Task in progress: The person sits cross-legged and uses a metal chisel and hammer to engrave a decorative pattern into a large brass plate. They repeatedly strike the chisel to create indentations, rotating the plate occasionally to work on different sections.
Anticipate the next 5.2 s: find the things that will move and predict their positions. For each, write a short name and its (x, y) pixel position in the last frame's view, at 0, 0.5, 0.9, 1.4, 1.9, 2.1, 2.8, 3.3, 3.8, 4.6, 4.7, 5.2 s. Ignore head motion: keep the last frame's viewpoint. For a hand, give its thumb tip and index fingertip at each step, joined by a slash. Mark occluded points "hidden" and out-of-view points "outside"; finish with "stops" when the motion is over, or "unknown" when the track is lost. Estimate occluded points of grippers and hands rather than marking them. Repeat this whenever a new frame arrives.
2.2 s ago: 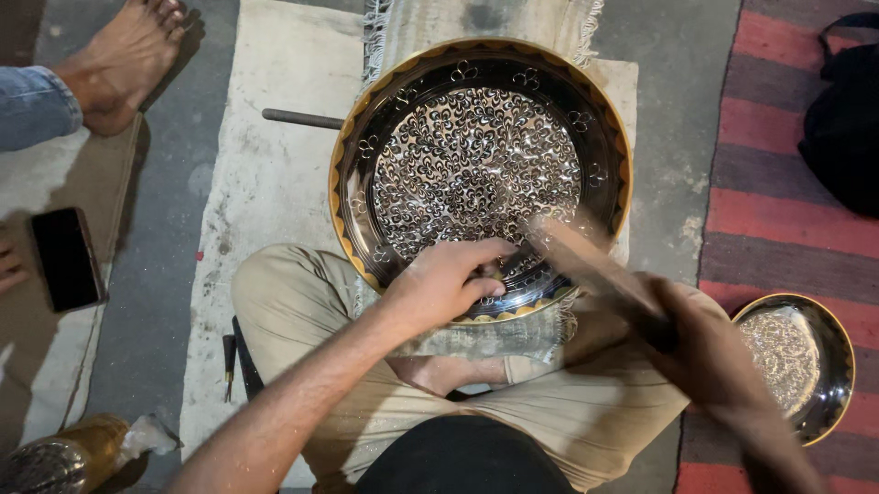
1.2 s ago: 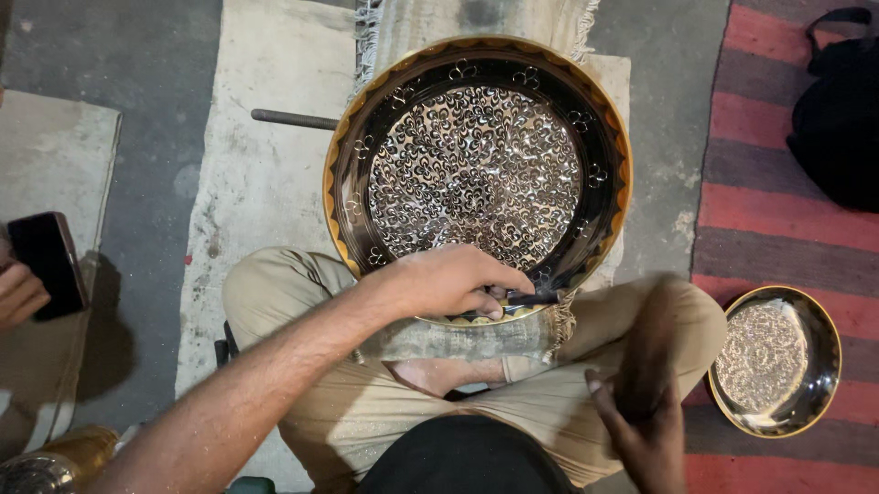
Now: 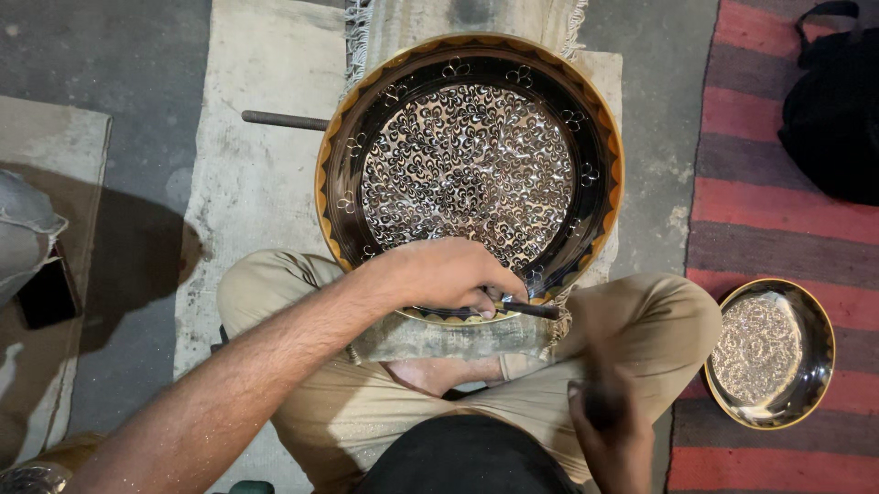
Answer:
metal engraving chisel with yellow band: (522, 307) (517, 288) (503, 280) (503, 268) (486, 258) (507, 280) (510, 305) (508, 294) (467, 260) (466, 237) (482, 249) (504, 260)
wooden mallet stick: (599, 360) (617, 357) (595, 336) (633, 289) (602, 247) (609, 295) (584, 370) (592, 356) (625, 246) (667, 113) (687, 133) (655, 222)
left hand: (491, 317)/(523, 304) (492, 307)/(524, 286) (486, 304)/(511, 268) (487, 293)/(507, 259) (477, 288)/(486, 254) (487, 302)/(512, 268) (476, 321)/(512, 305) (480, 310)/(508, 289) (469, 282)/(473, 246) (480, 274)/(471, 228) (496, 281)/(489, 234) (507, 287)/(514, 243)
right hand: (571, 394)/(602, 371) (573, 395)/(607, 378) (570, 385)/(600, 350) (596, 355)/(624, 312) (615, 306)/(624, 255) (596, 348)/(620, 305) (568, 405)/(603, 375) (564, 386)/(600, 362) (603, 324)/(622, 277) (612, 201)/(666, 153) (624, 221)/(680, 175) (634, 298)/(669, 236)

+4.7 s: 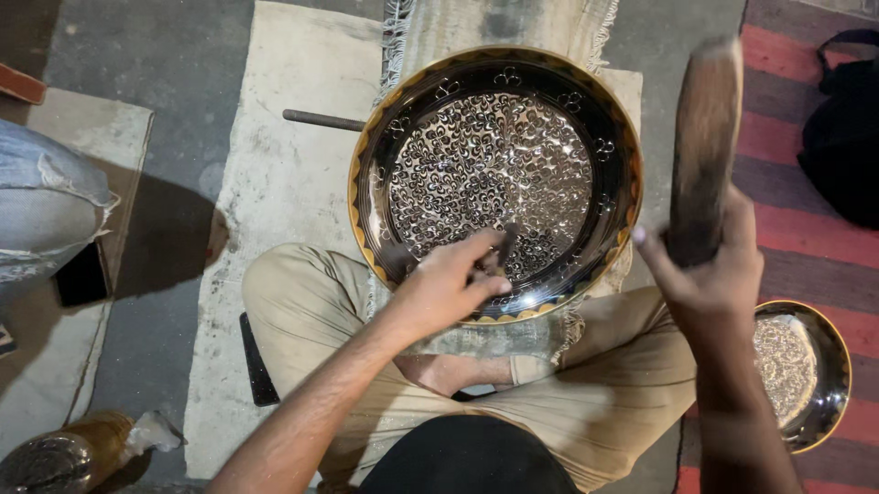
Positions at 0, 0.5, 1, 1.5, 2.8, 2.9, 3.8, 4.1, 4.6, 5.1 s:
metal engraving chisel with yellow band: (497, 255) (518, 267) (528, 272) (539, 299) (498, 263) (499, 265) (528, 314) (521, 290) (518, 290) (503, 269)
wooden mallet stick: (705, 151) (669, 236) (683, 271) (673, 364) (668, 242) (610, 276) (611, 371) (628, 366) (609, 323) (641, 259)
left hand: (509, 286)/(505, 241) (520, 294)/(529, 251) (519, 299)/(540, 258) (517, 320)/(554, 294) (501, 290)/(507, 251) (503, 291)/(508, 249) (501, 328)/(536, 311) (508, 314)/(538, 283) (505, 305)/(532, 276) (495, 298)/(507, 260)
right hand: (639, 234)/(697, 191) (646, 311)/(683, 251) (657, 342)/(682, 286) (622, 397)/(655, 375) (645, 328)/(663, 269) (652, 327)/(666, 263) (596, 408)/(640, 371) (592, 413)/(641, 372) (598, 381)/(635, 331) (625, 337)/(642, 280)

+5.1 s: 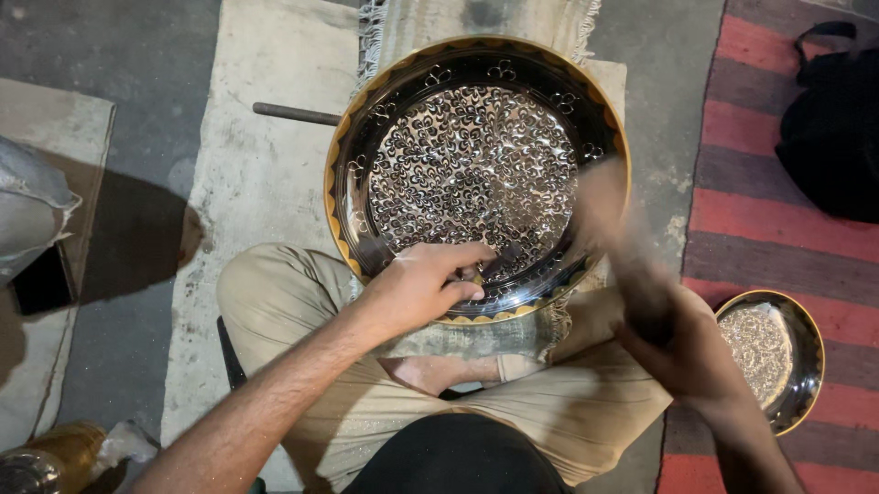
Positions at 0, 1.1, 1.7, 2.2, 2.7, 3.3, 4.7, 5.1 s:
metal engraving chisel with yellow band: (489, 265) (510, 294) (501, 292) (487, 285) (502, 320) (498, 302) (493, 290) (483, 280)
wooden mallet stick: (626, 252) (603, 369) (614, 350) (619, 289) (580, 386) (573, 366) (592, 367) (572, 323)
left hand: (481, 295)/(493, 256) (481, 314)/(517, 287) (484, 313)/(512, 286) (475, 306)/(494, 271) (473, 332)/(508, 317) (471, 319)/(503, 300) (465, 306)/(494, 282) (463, 300)/(482, 269)
right hand: (611, 330)/(627, 273) (575, 417)/(621, 375) (579, 392)/(619, 343) (613, 353)/(636, 295) (560, 433)/(604, 388) (549, 417)/(596, 373) (561, 418)/(603, 372) (577, 378)/(606, 320)

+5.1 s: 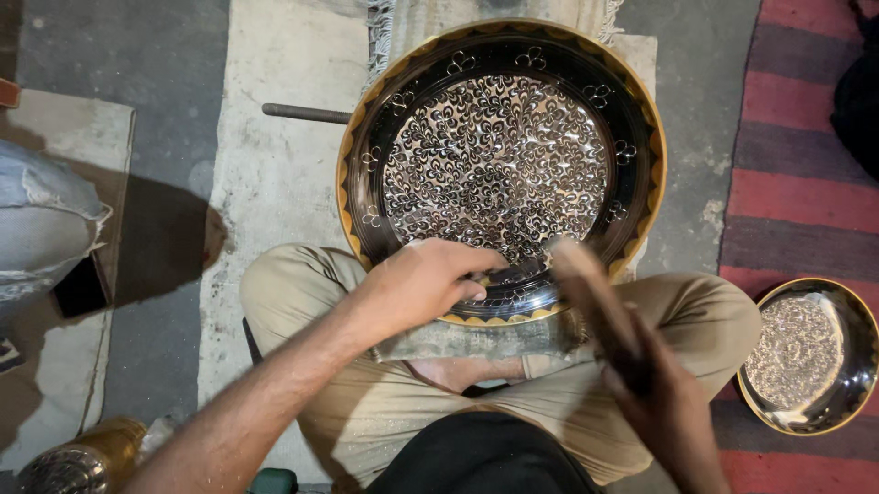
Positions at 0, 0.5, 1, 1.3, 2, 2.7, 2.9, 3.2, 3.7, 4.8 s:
metal engraving chisel with yellow band: (505, 274) (465, 247) (390, 266) (455, 259) (453, 263) (515, 267) (525, 271) (528, 268) (476, 255) (511, 262)
wooden mallet stick: (600, 316) (590, 228) (636, 156) (619, 198) (539, 200) (613, 261) (633, 281) (647, 264) (578, 220) (612, 242)
left hand: (485, 295)/(504, 263) (465, 274)/(457, 241) (422, 284)/(403, 256) (484, 274)/(455, 252) (485, 273)/(451, 263) (513, 289)/(526, 244) (514, 294)/(536, 252) (516, 289)/(537, 250) (489, 274)/(470, 234) (504, 285)/(514, 244)
right hand: (606, 372)/(636, 313) (633, 283)/(617, 211) (631, 232)/(667, 157) (626, 267)/(663, 192) (646, 223)/(578, 143) (640, 315)/(657, 257) (643, 335)/(672, 284) (649, 318)/(678, 268) (657, 251)/(646, 180) (665, 301)/(668, 231)

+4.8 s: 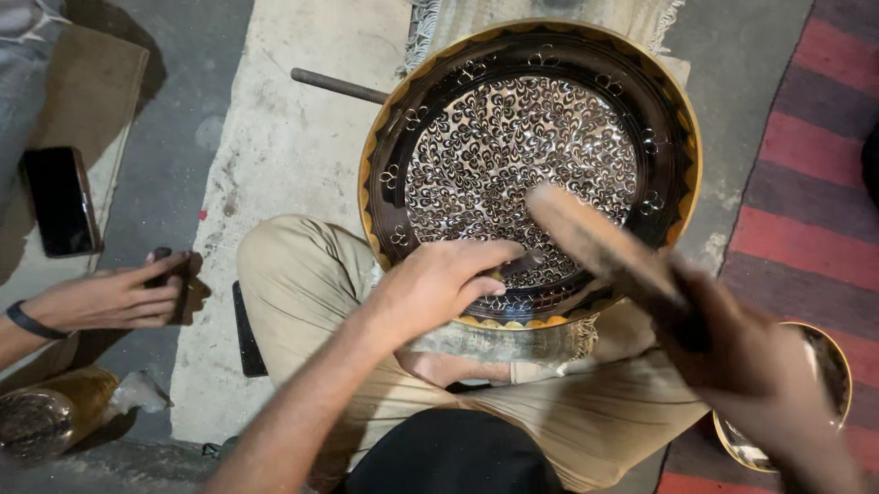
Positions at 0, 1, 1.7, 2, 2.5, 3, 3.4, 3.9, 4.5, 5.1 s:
metal engraving chisel with yellow band: (514, 266) (502, 248) (438, 259) (444, 260) (471, 237) (521, 273) (503, 256) (452, 248) (431, 260) (442, 246)
wooden mallet stick: (615, 261) (650, 216) (555, 203) (526, 204) (618, 257) (651, 320) (607, 280) (560, 203) (532, 137) (593, 241)
left hand: (504, 288)/(519, 249) (493, 276)/(499, 233) (465, 270)/(438, 262) (468, 271)/(443, 266) (485, 267)/(473, 229) (496, 290)/(527, 261) (492, 281)/(510, 240) (467, 270)/(447, 239) (458, 269)/(434, 261) (469, 262)/(451, 238)
right hand: (658, 327)/(673, 258) (657, 296)/(667, 236) (647, 219)/(599, 163) (632, 238)/(577, 158) (662, 335)/(684, 261) (615, 385)/(659, 349) (636, 335)/(668, 270) (653, 258)/(619, 182) (624, 223)/(591, 141) (671, 282)/(659, 215)

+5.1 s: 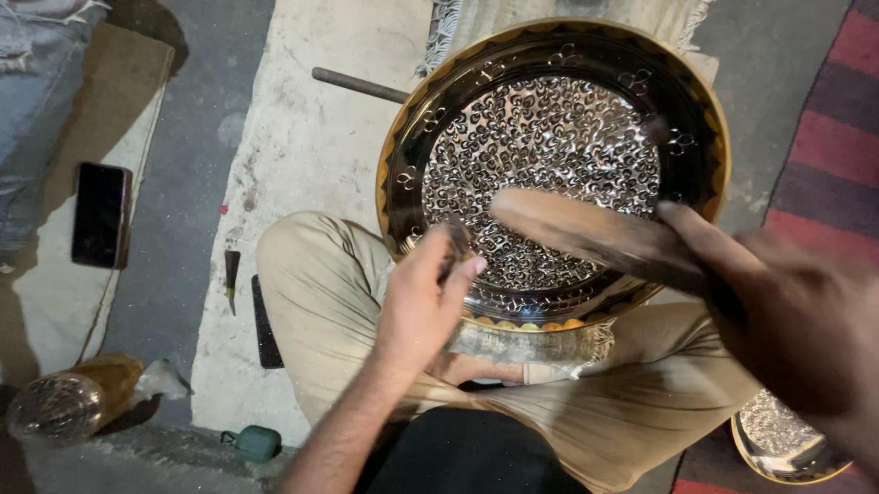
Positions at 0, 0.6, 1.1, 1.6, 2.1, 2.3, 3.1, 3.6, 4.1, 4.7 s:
metal engraving chisel with yellow band: (457, 244) (524, 271) (511, 250) (455, 247) (439, 251) (441, 251) (514, 262) (501, 242) (417, 221) (473, 249)
wooden mallet stick: (611, 243) (612, 329) (615, 271) (567, 225) (547, 145) (537, 185) (637, 306) (668, 235) (645, 224) (746, 149)
left hand: (484, 261)/(467, 237) (496, 291)/(527, 260) (494, 278)/(511, 239) (470, 265)/(452, 237) (464, 264)/(439, 256) (465, 266)/(443, 251) (490, 284)/(517, 250) (487, 268)/(501, 227) (438, 250)/(425, 209) (490, 282)/(485, 234)
right hand: (691, 286)/(681, 217) (603, 390)/(649, 335) (642, 333)/(675, 268) (649, 253)/(620, 181) (646, 232)/(604, 143) (662, 229)/(608, 172) (612, 370)/(662, 320) (643, 321)/(679, 266) (634, 295)/(688, 235) (687, 216)/(767, 184)

